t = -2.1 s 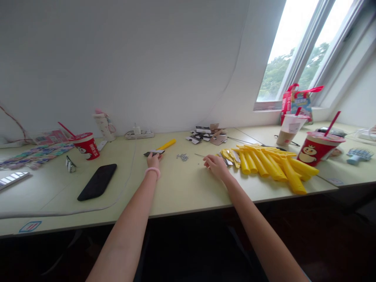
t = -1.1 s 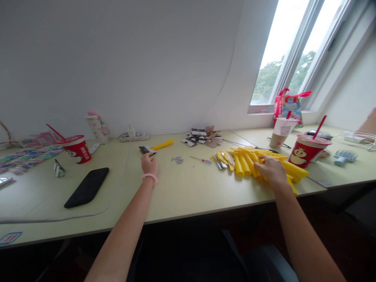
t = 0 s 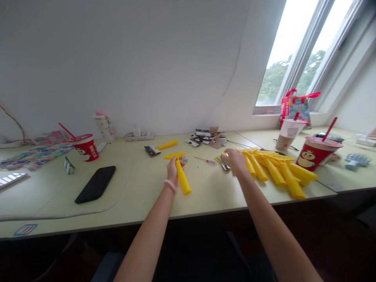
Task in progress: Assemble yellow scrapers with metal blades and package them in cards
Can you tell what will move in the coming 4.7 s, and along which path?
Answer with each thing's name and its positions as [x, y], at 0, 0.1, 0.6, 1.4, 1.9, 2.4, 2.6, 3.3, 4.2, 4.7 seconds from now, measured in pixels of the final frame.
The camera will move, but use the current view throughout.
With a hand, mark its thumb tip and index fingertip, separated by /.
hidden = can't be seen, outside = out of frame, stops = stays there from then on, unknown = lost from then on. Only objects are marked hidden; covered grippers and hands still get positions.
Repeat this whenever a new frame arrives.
yellow T-shaped scraper handle: [182, 174] [182, 174] [182, 175] [183, 176] [184, 179] [184, 179] [183, 179] [185, 182] [185, 183] [185, 187]
metal scraper blade: hidden hidden hidden [233, 155] [205, 143] [202, 152] [202, 153] [197, 153] [190, 155] [188, 158]
left hand: [176, 156]/[181, 158] [179, 157]/[184, 159] [181, 158]/[184, 160] [183, 158]/[185, 161] [187, 158]/[188, 162] [187, 158]/[189, 161] [187, 158]/[188, 161] [191, 161]/[193, 165] [190, 160]/[193, 163] [185, 158]/[187, 164]
right hand: [221, 154]/[222, 154] [232, 156]/[233, 156] [234, 160]/[234, 157] [236, 157]/[234, 154] [201, 152]/[199, 149] [196, 156]/[197, 155] [196, 155]/[196, 155] [201, 151]/[198, 152] [194, 158]/[194, 159] [193, 161]/[192, 164]

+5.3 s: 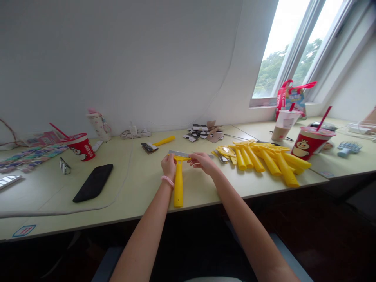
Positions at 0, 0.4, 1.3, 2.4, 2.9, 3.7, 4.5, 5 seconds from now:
metal scraper blade: [179, 154] [181, 154] [168, 153] [178, 154] [178, 154] [176, 153] [177, 153] [179, 154]
flat yellow clamp plate: hidden hidden hidden [221, 152] [205, 142] [182, 154] stops
left hand: [173, 154]/[174, 161] [175, 154]/[176, 160] [169, 154]/[171, 156] [178, 155]/[179, 156] [179, 155]/[180, 157] [180, 156]/[182, 156] [180, 154]/[183, 157] [174, 154]/[177, 156]
right hand: [189, 156]/[189, 159] [191, 159]/[192, 160] [198, 152]/[195, 154] [221, 150]/[221, 152] [208, 141]/[212, 137] [186, 157]/[184, 156] [187, 157]/[185, 158] [188, 160]/[186, 160]

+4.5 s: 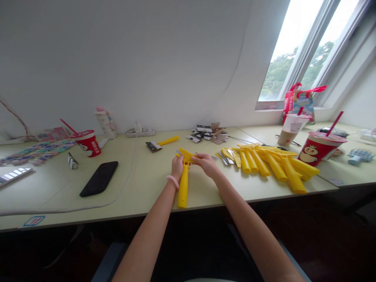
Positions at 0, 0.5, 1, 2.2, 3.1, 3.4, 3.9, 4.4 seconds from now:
left hand: [184, 155]/[187, 158] [178, 154]/[181, 156] [177, 156]/[180, 157] [176, 157]/[179, 157] [178, 156]/[180, 158] [180, 151]/[184, 157] [191, 156]/[192, 160] [191, 157]/[192, 158]

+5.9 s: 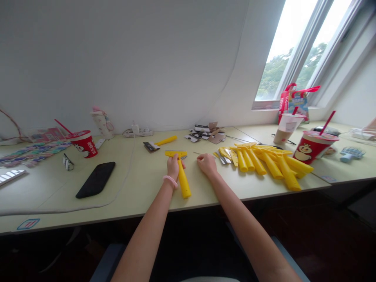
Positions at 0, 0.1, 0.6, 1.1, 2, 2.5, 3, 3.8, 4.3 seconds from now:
yellow T-shaped scraper handle: [182, 175] [182, 176] [182, 183] [182, 185] [177, 171] [178, 174] [179, 175] [181, 179] [181, 180]
metal scraper blade: [176, 151] [177, 151] [192, 159] hidden hidden hidden hidden hidden hidden
flat yellow clamp plate: [176, 154] [177, 154] [191, 161] [192, 163] [165, 156] [169, 155] [172, 155] [179, 156] [183, 157]
left hand: [178, 154]/[180, 159] [180, 155]/[182, 159] [192, 161]/[191, 165] [195, 163]/[194, 167] [169, 157]/[170, 158] [172, 156]/[173, 158] [175, 156]/[175, 158] [183, 157]/[183, 159] [185, 158]/[186, 160]
right hand: [201, 160]/[197, 160] [200, 161]/[197, 161] [196, 154]/[195, 154] [190, 159]/[190, 156] [194, 159]/[191, 159] [188, 158]/[184, 158] [191, 159]/[189, 160] [189, 158]/[188, 158] [190, 159]/[188, 154]

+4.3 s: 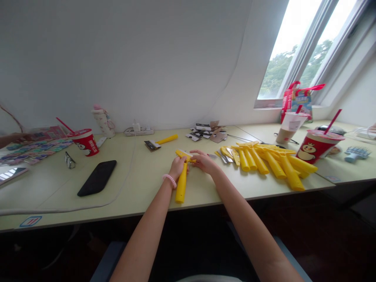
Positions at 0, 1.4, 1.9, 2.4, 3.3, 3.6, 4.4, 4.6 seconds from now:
yellow T-shaped scraper handle: [183, 179] [191, 159] [191, 159] [191, 159] [178, 157] [175, 159] [176, 163] [178, 164]
flat yellow clamp plate: [184, 156] [191, 156] [191, 155] [191, 155] [181, 137] [174, 140] [179, 145] [182, 145]
left hand: [187, 157]/[187, 159] [188, 171]/[196, 159] [188, 170]/[195, 159] [187, 170]/[195, 158] [182, 151]/[182, 138] [179, 150]/[173, 141] [182, 155]/[177, 144] [183, 156]/[179, 145]
right hand: [191, 158]/[190, 153] [195, 156]/[197, 154] [196, 154]/[197, 153] [196, 154]/[196, 153] [193, 154]/[190, 156] [190, 160]/[188, 158] [191, 160]/[191, 162] [192, 160]/[191, 162]

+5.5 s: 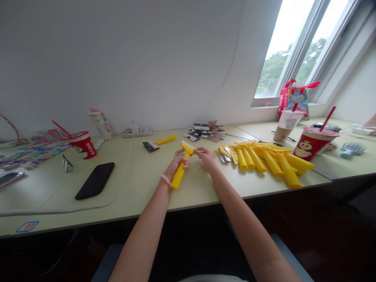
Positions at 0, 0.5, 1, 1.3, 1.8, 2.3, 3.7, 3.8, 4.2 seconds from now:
metal scraper blade: [189, 146] [188, 145] [183, 145] [181, 144] hidden hidden hidden hidden hidden
flat yellow clamp plate: [187, 148] [187, 148] [181, 147] [180, 146] [182, 150] [183, 150] [185, 152] stops
left hand: [189, 160]/[187, 148] [189, 161]/[188, 148] [182, 157]/[177, 147] [181, 156]/[176, 147] [182, 158]/[177, 150] [183, 159]/[179, 150] [185, 161]/[181, 153] stops
right hand: [194, 150]/[194, 151] [194, 151]/[196, 152] [207, 153]/[205, 151] [210, 155]/[207, 155] [207, 143]/[207, 147] [203, 144]/[201, 147] [206, 144]/[202, 144] [205, 144]/[204, 145] [209, 145]/[204, 146]

